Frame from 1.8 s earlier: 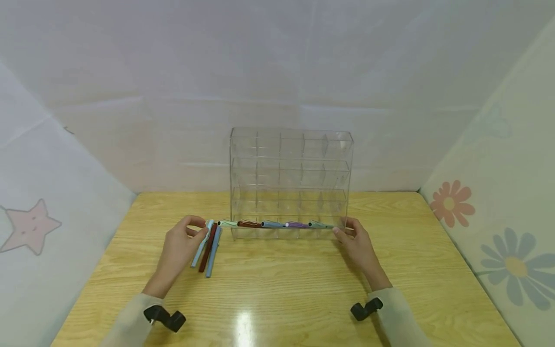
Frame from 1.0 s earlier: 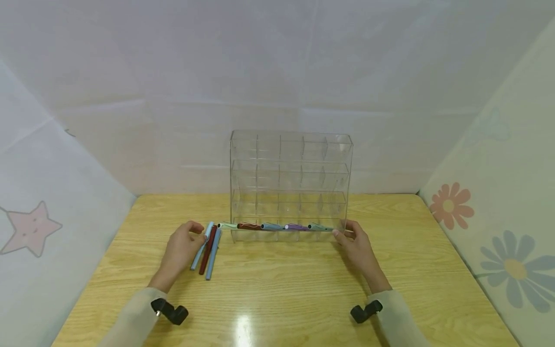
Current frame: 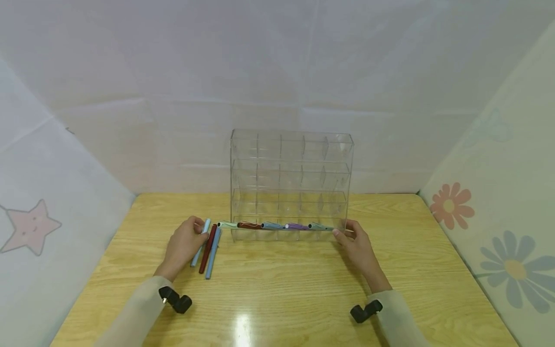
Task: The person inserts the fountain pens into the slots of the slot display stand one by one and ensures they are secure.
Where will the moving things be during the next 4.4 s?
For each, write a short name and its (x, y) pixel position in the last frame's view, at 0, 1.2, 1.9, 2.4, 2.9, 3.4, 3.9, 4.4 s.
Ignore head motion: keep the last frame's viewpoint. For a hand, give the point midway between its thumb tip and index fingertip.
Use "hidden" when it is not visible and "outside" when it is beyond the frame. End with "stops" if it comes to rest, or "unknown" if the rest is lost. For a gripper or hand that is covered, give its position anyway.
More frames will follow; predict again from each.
pale light-blue fountain pen: (201, 244) (191, 245) (185, 243) (182, 238) (183, 225) (188, 217) (210, 211) (236, 211)
left hand: (198, 229) (189, 230) (180, 230) (175, 227) (174, 219) (178, 215) (198, 212) (225, 212)

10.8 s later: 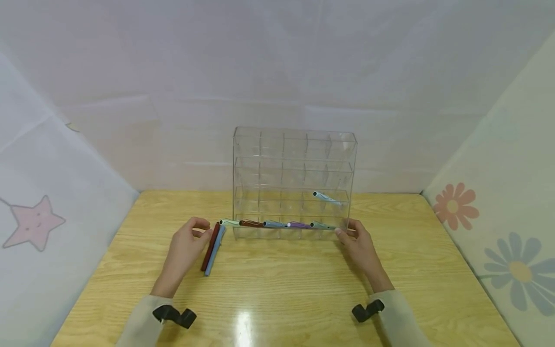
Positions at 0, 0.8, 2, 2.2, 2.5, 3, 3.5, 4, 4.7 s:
dark red fountain pen: (211, 247) (210, 247) (195, 243) (193, 239) (193, 232) (185, 222) (191, 209) (218, 196) (264, 194)
left hand: (204, 227) (207, 226) (199, 223) (193, 219) (188, 216) (176, 209) (173, 200) (196, 192) (245, 193)

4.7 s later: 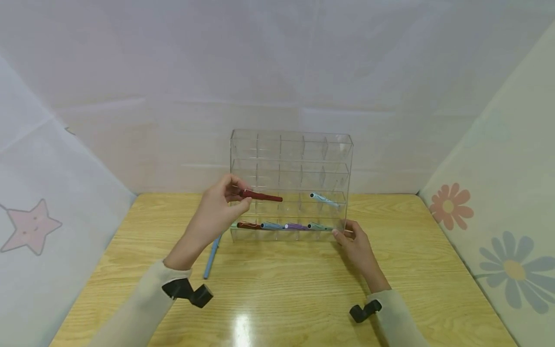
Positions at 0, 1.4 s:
dark red fountain pen: (261, 196) (297, 196)
left hand: (242, 195) (287, 197)

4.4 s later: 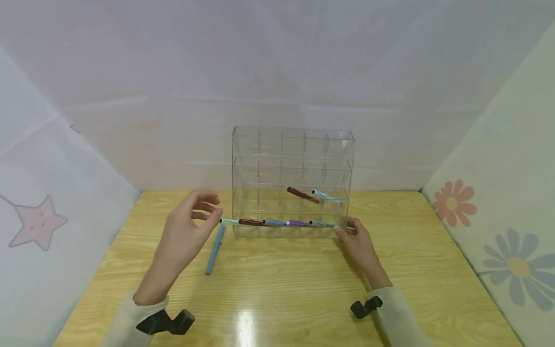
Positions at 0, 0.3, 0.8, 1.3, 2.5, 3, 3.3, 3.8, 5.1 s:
steel-blue fountain pen: (215, 250) (215, 250) (215, 250) (215, 250) (217, 250) (212, 250) (208, 251) (211, 250) (205, 228)
left hand: (213, 203) (203, 205) (201, 215) (212, 220) (216, 225) (215, 223) (211, 222) (209, 222) (186, 222)

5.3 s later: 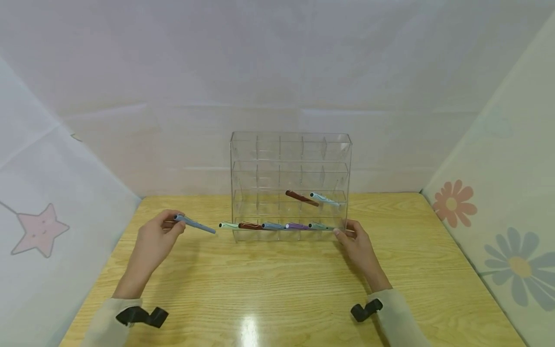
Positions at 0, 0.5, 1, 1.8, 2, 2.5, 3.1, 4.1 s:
steel-blue fountain pen: (195, 225) (184, 207) (190, 200) (227, 192) (233, 191) (250, 192) (261, 194) (277, 197)
left hand: (178, 218) (164, 204) (168, 197) (208, 189) (214, 189) (231, 189) (244, 192) (261, 194)

